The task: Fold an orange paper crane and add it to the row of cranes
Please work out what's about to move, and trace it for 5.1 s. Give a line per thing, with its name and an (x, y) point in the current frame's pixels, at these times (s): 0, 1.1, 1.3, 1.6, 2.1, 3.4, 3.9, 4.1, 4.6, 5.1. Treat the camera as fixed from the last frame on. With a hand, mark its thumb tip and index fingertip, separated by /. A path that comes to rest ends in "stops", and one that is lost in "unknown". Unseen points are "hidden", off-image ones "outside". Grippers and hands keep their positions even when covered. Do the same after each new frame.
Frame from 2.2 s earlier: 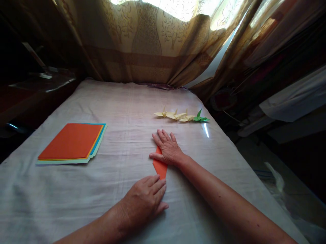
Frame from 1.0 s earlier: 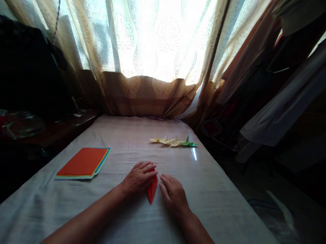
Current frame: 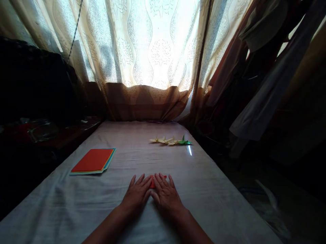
left hand: (149, 192)/(154, 180) (150, 186)/(150, 183) (148, 185)/(149, 183) (151, 186)/(153, 187) (153, 184)/(152, 184) (151, 182)/(148, 188) stops
right hand: (150, 193)/(152, 178) (159, 189)/(154, 182) (159, 186)/(155, 182) (157, 186)/(155, 186) (157, 184)/(155, 182) (158, 180)/(158, 183) (159, 179)/(159, 181) (160, 180)/(158, 180) (159, 181)/(158, 182) (158, 181)/(158, 184)

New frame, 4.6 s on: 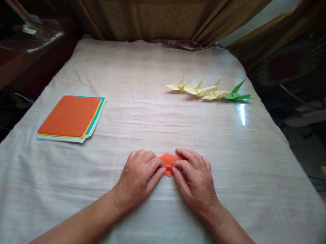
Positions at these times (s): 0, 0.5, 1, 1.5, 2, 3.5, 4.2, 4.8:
folded orange origami paper: (168, 164) (168, 163) (168, 164) (168, 164) (169, 165) (172, 161) (176, 160) (171, 160)
left hand: (163, 169)/(160, 172) (163, 168)/(159, 172) (163, 167)/(159, 171) (162, 168)/(159, 169) (158, 168)/(159, 170) (167, 175)/(167, 156) (160, 169)/(169, 167) (168, 169)/(168, 169)
right hand: (177, 167)/(174, 168) (175, 166)/(175, 171) (176, 166)/(175, 167) (172, 165)/(174, 164) (181, 165)/(179, 166) (187, 169)/(180, 163) (181, 170)/(175, 169) (178, 166)/(175, 166)

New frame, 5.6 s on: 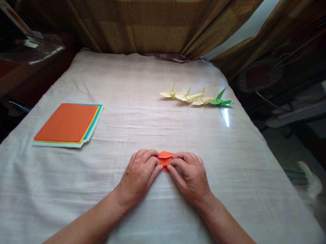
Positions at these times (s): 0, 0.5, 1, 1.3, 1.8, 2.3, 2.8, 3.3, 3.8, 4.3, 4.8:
folded orange origami paper: (165, 161) (164, 161) (165, 160) (164, 161) (164, 161) (165, 161) (169, 162) (169, 163) (168, 166) (170, 176) (169, 174)
left hand: (160, 165)/(159, 168) (158, 165)/(157, 169) (159, 164)/(156, 169) (160, 164)/(157, 168) (161, 163)/(156, 167) (156, 163)/(159, 157) (159, 167)/(164, 161) (162, 167)/(165, 159) (162, 166)/(164, 161) (161, 173)/(163, 177) (160, 172)/(158, 175)
right hand: (170, 165)/(170, 165) (170, 162)/(172, 166) (169, 162)/(172, 165) (169, 161)/(172, 165) (169, 161)/(172, 165) (178, 160)/(179, 165) (185, 163)/(179, 156) (179, 164)/(176, 158) (181, 162)/(176, 161) (179, 181)/(177, 168) (180, 164)/(176, 164)

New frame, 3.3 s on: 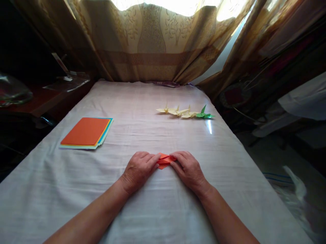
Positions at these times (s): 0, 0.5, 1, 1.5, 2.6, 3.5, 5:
folded orange origami paper: (164, 161) (163, 164) (163, 168) (164, 169) (164, 158) stops
left hand: (157, 163)/(160, 158) (157, 162)/(160, 160) (157, 166)/(158, 172) (156, 168)/(155, 172) (159, 160)/(161, 159) (159, 178)/(163, 165) (160, 191)/(165, 166)
right hand: (171, 162)/(169, 158) (172, 160)/(169, 160) (169, 170)/(167, 159) (171, 161)/(168, 162) (168, 164)/(166, 160) (167, 167)/(165, 164) (160, 178)/(163, 158)

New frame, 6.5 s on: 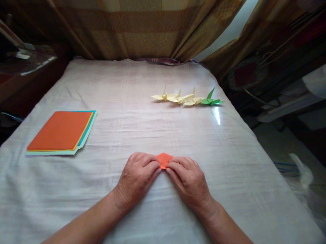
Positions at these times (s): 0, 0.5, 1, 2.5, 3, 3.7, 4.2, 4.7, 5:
left hand: (161, 168)/(160, 169) (159, 166)/(158, 169) (157, 164)/(156, 168) (158, 164)/(156, 169) (157, 164)/(156, 167) (157, 165)/(156, 165) (153, 166)/(155, 166) (153, 166)/(157, 160) (156, 169)/(158, 168)
right hand: (169, 168)/(167, 168) (170, 164)/(170, 167) (172, 163)/(170, 167) (169, 164)/(170, 168) (171, 164)/(169, 165) (169, 163)/(170, 165) (177, 163)/(172, 166) (174, 174)/(171, 171) (165, 167)/(164, 162)

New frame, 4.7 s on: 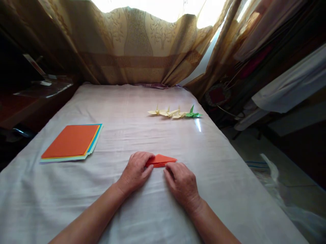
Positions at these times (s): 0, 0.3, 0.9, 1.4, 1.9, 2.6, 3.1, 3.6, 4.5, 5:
left hand: (151, 166)/(154, 160) (153, 166)/(155, 166) (144, 165)/(155, 158) (157, 172)/(159, 169) (159, 173)/(161, 171) (156, 167)/(156, 170) (156, 169)/(158, 171) (157, 169)/(156, 170) (157, 168)/(156, 169) (157, 168)/(157, 165)
right hand: (168, 170)/(165, 169) (161, 165)/(160, 162) (166, 170)/(156, 164) (164, 173)/(159, 169) (164, 172)/(160, 170) (165, 167)/(163, 168) (164, 168)/(163, 169) (166, 166)/(166, 169) (166, 166)/(165, 167) (168, 166)/(167, 167)

